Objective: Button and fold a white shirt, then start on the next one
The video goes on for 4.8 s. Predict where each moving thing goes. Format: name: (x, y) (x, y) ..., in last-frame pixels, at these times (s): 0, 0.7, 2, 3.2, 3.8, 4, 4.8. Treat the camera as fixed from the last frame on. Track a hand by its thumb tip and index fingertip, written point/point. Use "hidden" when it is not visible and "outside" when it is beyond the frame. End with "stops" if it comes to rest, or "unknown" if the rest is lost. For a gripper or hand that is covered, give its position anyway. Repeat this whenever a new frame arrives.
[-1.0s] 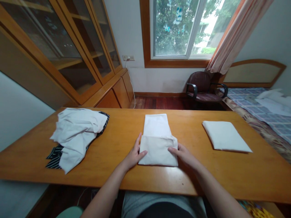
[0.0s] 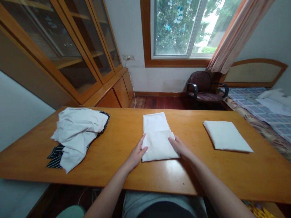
folded white shirt: (158, 138) (158, 137) (158, 137) (158, 138) (157, 146) (158, 148) (158, 136)
left hand: (147, 147)/(144, 135) (143, 144)/(142, 136) (144, 146)/(145, 136) (144, 153)/(153, 147) (143, 157)/(151, 152) (145, 153)/(152, 146) (148, 141)/(149, 143)

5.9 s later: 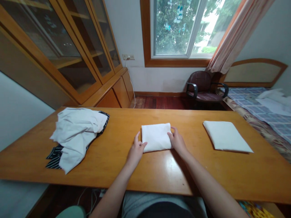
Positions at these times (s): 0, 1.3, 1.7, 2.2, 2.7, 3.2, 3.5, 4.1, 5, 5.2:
folded white shirt: (157, 137) (157, 134) (156, 135) (156, 139) (156, 142) (158, 144) (160, 142) (159, 144) stops
left hand: (145, 142)/(139, 133) (147, 132)/(144, 126) (144, 131)/(141, 126) (145, 135)/(140, 127) (145, 134)/(140, 127) (142, 133)/(138, 127) (141, 132)/(139, 127) (147, 132)/(144, 128) (157, 140)/(155, 131) (158, 139)/(155, 130)
right hand: (169, 133)/(170, 128) (167, 130)/(168, 124) (169, 131)/(170, 126) (167, 143)/(168, 137) (159, 133)/(161, 129) (161, 137)/(164, 135) (163, 134)/(166, 133) (164, 137)/(165, 128) (159, 136)/(158, 128) (160, 135)/(159, 128)

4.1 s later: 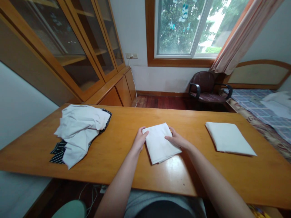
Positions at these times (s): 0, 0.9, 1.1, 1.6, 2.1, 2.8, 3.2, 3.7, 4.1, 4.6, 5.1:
left hand: (148, 131)/(146, 127) (159, 140)/(157, 131) (159, 139)/(157, 129) (153, 135)/(150, 128) (149, 139)/(144, 130) (152, 138)/(145, 127) (152, 139)/(150, 130) (155, 139)/(148, 128) (155, 138)/(145, 127) (156, 140)/(146, 126) (153, 136)/(156, 129)
right hand: (166, 137)/(166, 128) (161, 135)/(160, 128) (161, 135)/(161, 127) (169, 134)/(168, 127) (173, 140)/(171, 135) (171, 141)/(171, 134) (167, 139)/(164, 133) (165, 140)/(164, 134) (167, 139)/(170, 132) (169, 138)/(169, 132) (167, 133)/(164, 127)

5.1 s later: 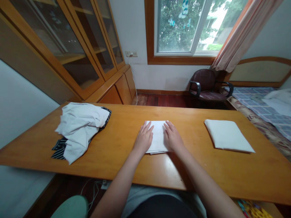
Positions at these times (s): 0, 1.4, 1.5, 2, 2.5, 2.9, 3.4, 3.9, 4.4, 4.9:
left hand: (152, 133)/(155, 126) (141, 133)/(142, 128) (141, 133)/(143, 128) (144, 133)/(146, 130) (152, 133)/(147, 126) (148, 133)/(145, 126) (146, 131)/(145, 125) (149, 132)/(147, 126) stops
right hand: (165, 131)/(163, 124) (174, 133)/(172, 129) (174, 133)/(172, 129) (170, 137)/(169, 131) (170, 137)/(168, 132) (168, 135)/(166, 130) (167, 133)/(162, 131) (168, 133)/(165, 130) (168, 134)/(167, 130) (169, 135)/(168, 131)

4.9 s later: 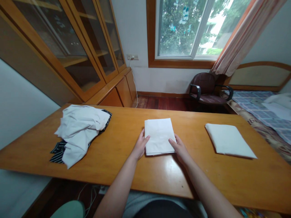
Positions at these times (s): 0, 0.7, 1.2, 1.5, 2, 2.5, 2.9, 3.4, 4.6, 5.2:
folded white shirt: (160, 137) (207, 129) (228, 133) (234, 136) (232, 137) stops
left hand: (150, 136)/(147, 128) (149, 136)/(148, 130) (150, 136)/(149, 132) (150, 137)/(150, 133) (149, 137)/(149, 133) (149, 137)/(149, 133) (149, 136)/(149, 133) (149, 136)/(149, 133) (117, 127)/(115, 121) (101, 125)/(100, 125)
right hand: (170, 139)/(169, 135) (219, 134)/(219, 130) (242, 138)/(240, 136) (249, 141)/(249, 141) (248, 144)/(247, 142) (247, 140)/(251, 136) (227, 131)/(230, 128) (225, 131)/(229, 127) (182, 140)/(180, 136) (182, 141)/(179, 136)

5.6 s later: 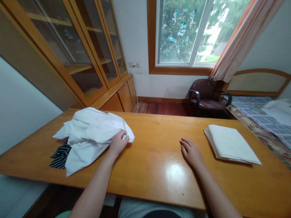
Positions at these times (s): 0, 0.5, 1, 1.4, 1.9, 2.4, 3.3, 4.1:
crumpled white shirt: (95, 134) (131, 148) (148, 146) (162, 146) (157, 149) (152, 152) (143, 156) (150, 160)
left hand: (127, 137)/(126, 138) (171, 182)/(171, 181) (150, 157)/(153, 157) (136, 149)/(139, 147) (134, 144)/(138, 143) (141, 139)/(146, 131) (152, 148)/(151, 148) (160, 148)/(150, 148)
right hand: (182, 146)/(179, 142) (174, 146)/(171, 147) (183, 140)/(180, 140) (206, 136)/(205, 134) (186, 143)/(183, 145) (161, 160)/(157, 159) (157, 166)/(149, 166) (177, 147)/(173, 137)

